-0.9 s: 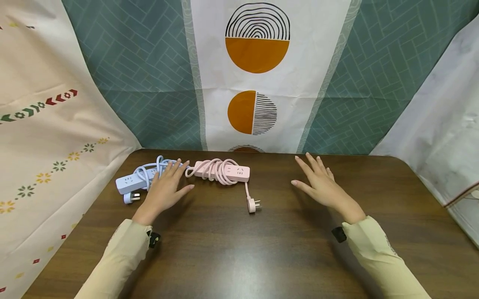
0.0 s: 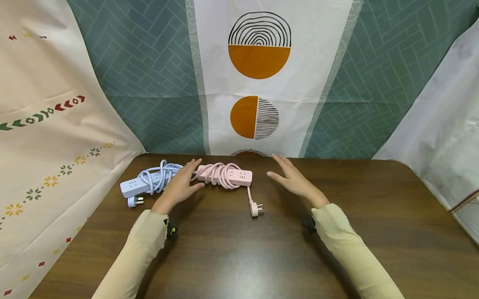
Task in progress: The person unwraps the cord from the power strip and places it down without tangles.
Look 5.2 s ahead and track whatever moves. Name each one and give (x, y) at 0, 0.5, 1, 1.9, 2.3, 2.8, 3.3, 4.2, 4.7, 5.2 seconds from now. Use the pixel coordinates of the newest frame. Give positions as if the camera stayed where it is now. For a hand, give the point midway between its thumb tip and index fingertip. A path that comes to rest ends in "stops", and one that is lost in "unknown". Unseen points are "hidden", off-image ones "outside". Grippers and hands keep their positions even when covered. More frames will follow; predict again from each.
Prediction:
right hand: (268, 164) (254, 166) (245, 173) (243, 177) (248, 173) (249, 183) (249, 183) (265, 175) (273, 180) (280, 183)

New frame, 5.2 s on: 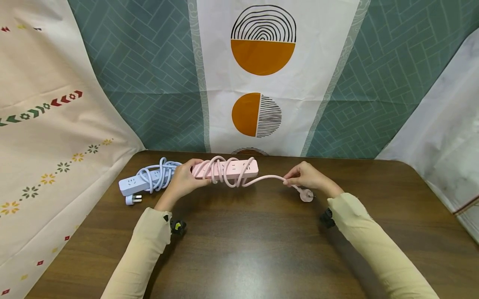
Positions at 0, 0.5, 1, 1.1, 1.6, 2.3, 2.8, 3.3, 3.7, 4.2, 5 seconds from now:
right hand: (282, 182) (294, 182) (305, 183) (307, 183) (320, 183) (341, 187) (354, 188) (366, 189) (362, 191) (348, 182) (296, 160)

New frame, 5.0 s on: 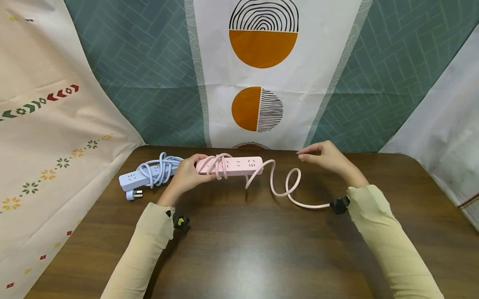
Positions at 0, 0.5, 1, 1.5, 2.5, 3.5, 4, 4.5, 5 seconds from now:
right hand: (297, 156) (269, 162) (268, 162) (270, 164) (273, 169) (283, 152) (284, 149) (289, 145) (291, 141)

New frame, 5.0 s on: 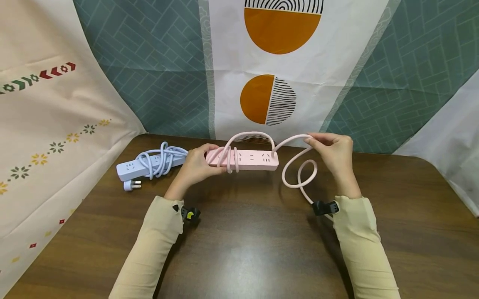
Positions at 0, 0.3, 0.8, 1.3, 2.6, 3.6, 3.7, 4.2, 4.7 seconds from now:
right hand: (306, 136) (304, 137) (309, 143) (313, 151) (330, 158) (290, 148) (288, 147) (280, 144) (264, 147)

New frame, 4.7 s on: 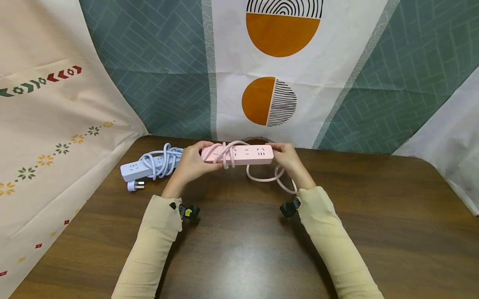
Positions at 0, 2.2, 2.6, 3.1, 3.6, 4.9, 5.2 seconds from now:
pink power strip with cord: (237, 154) (244, 161) (244, 161) (245, 159) (248, 161) (237, 150) (233, 144)
left hand: (216, 156) (222, 161) (223, 161) (224, 161) (226, 162) (215, 152) (211, 148)
right hand: (265, 147) (265, 156) (272, 147) (280, 142) (287, 139) (302, 149) (304, 152)

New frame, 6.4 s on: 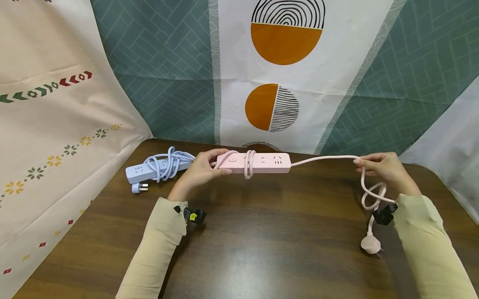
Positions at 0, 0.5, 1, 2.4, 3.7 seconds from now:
right hand: (354, 161) (353, 152) (322, 159) (273, 161) (274, 162)

